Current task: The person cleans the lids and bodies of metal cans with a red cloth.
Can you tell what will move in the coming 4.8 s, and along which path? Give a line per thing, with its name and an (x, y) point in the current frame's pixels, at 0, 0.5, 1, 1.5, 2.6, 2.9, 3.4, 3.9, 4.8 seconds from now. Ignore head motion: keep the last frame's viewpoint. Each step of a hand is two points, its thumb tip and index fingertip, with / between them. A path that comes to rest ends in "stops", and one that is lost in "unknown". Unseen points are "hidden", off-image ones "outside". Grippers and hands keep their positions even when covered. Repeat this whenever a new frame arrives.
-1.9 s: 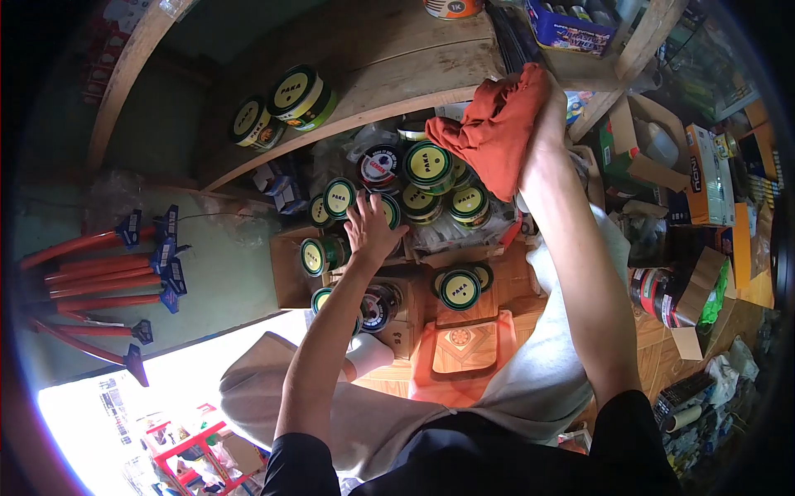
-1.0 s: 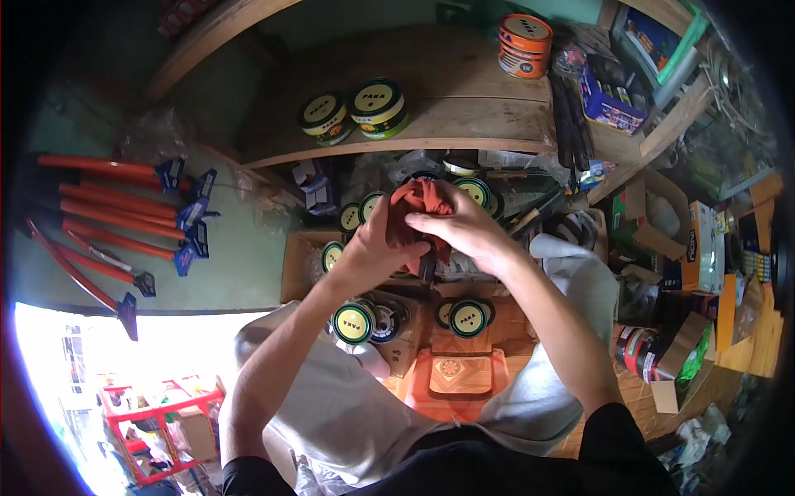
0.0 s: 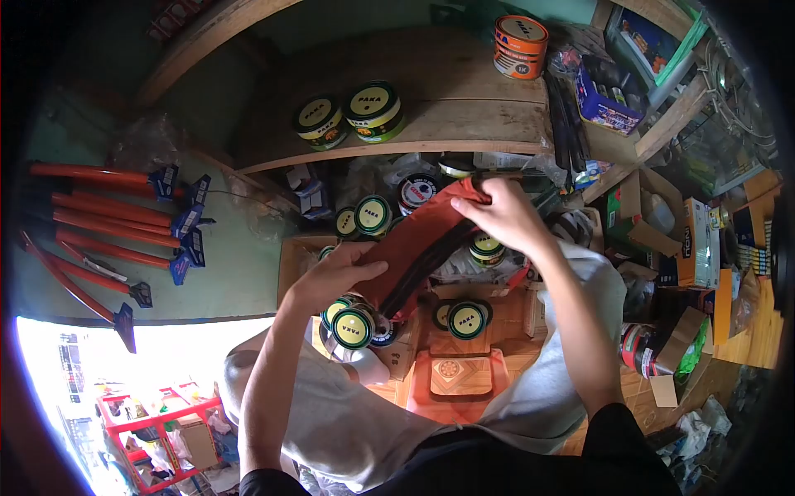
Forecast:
red cloth: (420, 246) (385, 220) (401, 241) (400, 221) (454, 206) (472, 204) (336, 283) (326, 301) (411, 306)
green and yellow PAKA can: (374, 110) (374, 110) (374, 110) (374, 110) (361, 250) (370, 272) (364, 261) (365, 264) (363, 268)
left hand: (386, 266)/(391, 253) (377, 225)/(392, 221) (374, 213)/(384, 226) (360, 188)/(363, 184) (328, 221)/(380, 197) (330, 245)/(368, 210) (310, 248)/(345, 216) (311, 252)/(351, 238) (292, 253)/(338, 217)
right hand: (457, 204)/(476, 207) (391, 271)/(391, 233) (419, 214)/(426, 233) (414, 202)/(395, 195) (465, 174)/(452, 173) (474, 177)/(471, 173) (310, 283)/(323, 266) (308, 301)/(316, 291) (389, 275)/(400, 264)

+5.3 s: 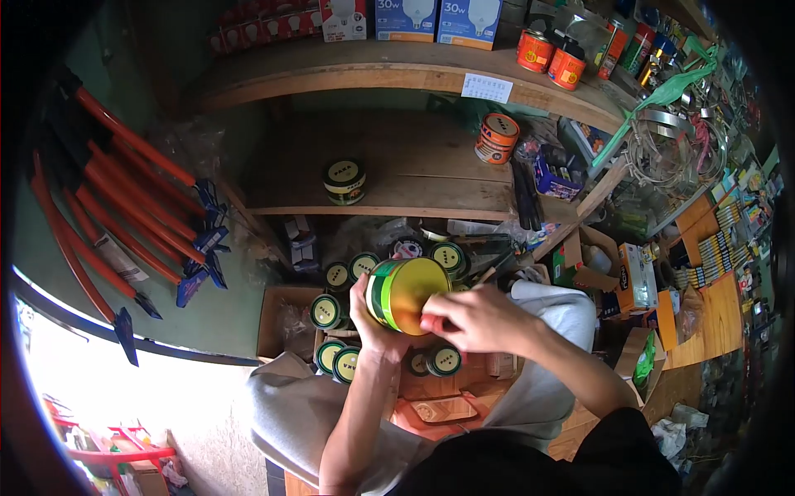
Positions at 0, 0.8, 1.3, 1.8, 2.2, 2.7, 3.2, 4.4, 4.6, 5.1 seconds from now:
red cloth: (434, 322) (471, 262) (457, 288) (433, 281) (457, 286) (460, 286) (446, 285) (464, 273) (458, 285) (470, 280)
green and yellow PAKA can: (406, 295) (420, 291) (419, 285) (407, 285) (434, 294) (427, 291) (428, 274) (446, 282) (432, 287) (465, 287)
left hand: (360, 275)/(401, 258) (370, 269)/(416, 256) (378, 269)/(419, 270) (384, 268)/(378, 266) (390, 278)/(410, 262) (419, 275)/(402, 269) (419, 263)/(404, 254) (440, 276)/(410, 254) (418, 273)/(400, 262) (454, 282)/(434, 256)
right hand: (433, 330)/(433, 318) (483, 224)/(466, 237) (440, 289)/(447, 279) (431, 279)/(432, 281) (447, 236)/(436, 257) (452, 267)/(458, 268) (456, 261)/(452, 263) (465, 249)/(462, 264) (452, 256)/(451, 272) (461, 243)/(447, 257)

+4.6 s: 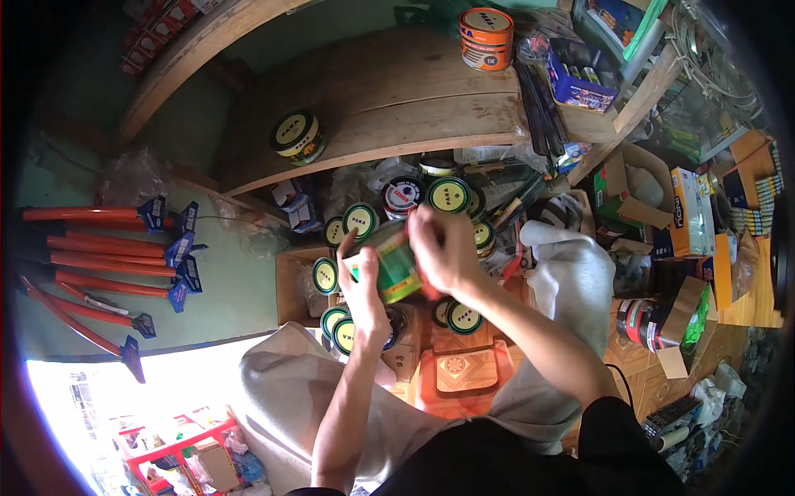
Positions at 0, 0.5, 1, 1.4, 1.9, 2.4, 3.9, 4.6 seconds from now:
red cloth: (422, 260) (455, 240) (425, 278) (441, 258) (452, 239) (426, 266) (435, 284) (440, 283)
green and yellow PAKA can: (390, 264) (417, 271) (387, 260) (406, 270) (415, 268) (391, 260) (354, 261) (365, 258)
left hand: (365, 250)/(356, 231) (393, 271)/(388, 221) (372, 249)/(370, 234) (377, 262)/(381, 230) (381, 258)/(394, 223) (367, 251)/(383, 237) (362, 327)/(305, 227) (387, 321)/(312, 218)
right hand: (407, 222)/(414, 241) (436, 191)/(418, 213) (413, 222)/(422, 246) (433, 201)/(414, 223) (439, 187)/(422, 208) (416, 198)/(421, 219) (407, 286)/(402, 222) (411, 286)/(411, 230)

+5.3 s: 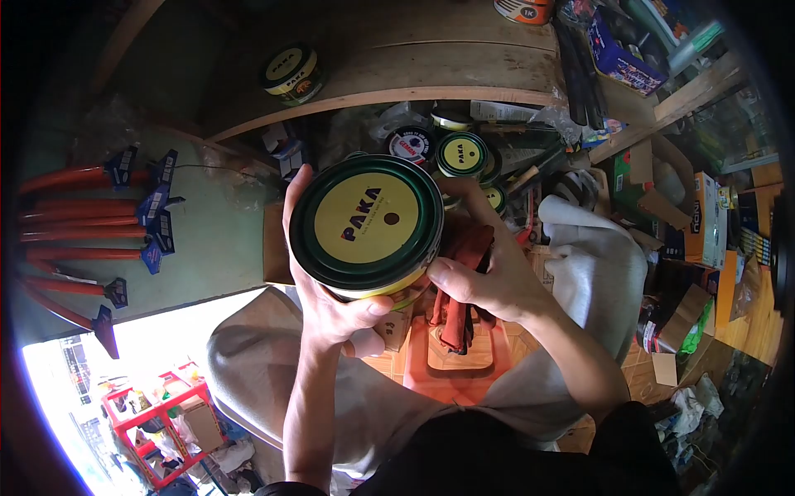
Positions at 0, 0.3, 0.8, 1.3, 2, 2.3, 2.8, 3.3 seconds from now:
green and yellow PAKA can: (366, 228) (361, 229) (360, 229) (362, 229) (363, 232) (362, 233) (363, 236) (372, 245)
left hand: (394, 301)/(305, 188) (380, 301)/(296, 174) (375, 298)/(301, 186) (381, 297)/(297, 174) (386, 297)/(300, 190) (389, 300)/(299, 189) (373, 302)/(304, 185) (335, 274)/(343, 178)
right hand: (425, 268)/(427, 195) (418, 270)/(422, 198) (418, 270)/(422, 197) (419, 271)/(421, 198) (418, 271)/(420, 199) (419, 270)/(419, 198) (417, 275)/(422, 205) (420, 275)/(440, 211)

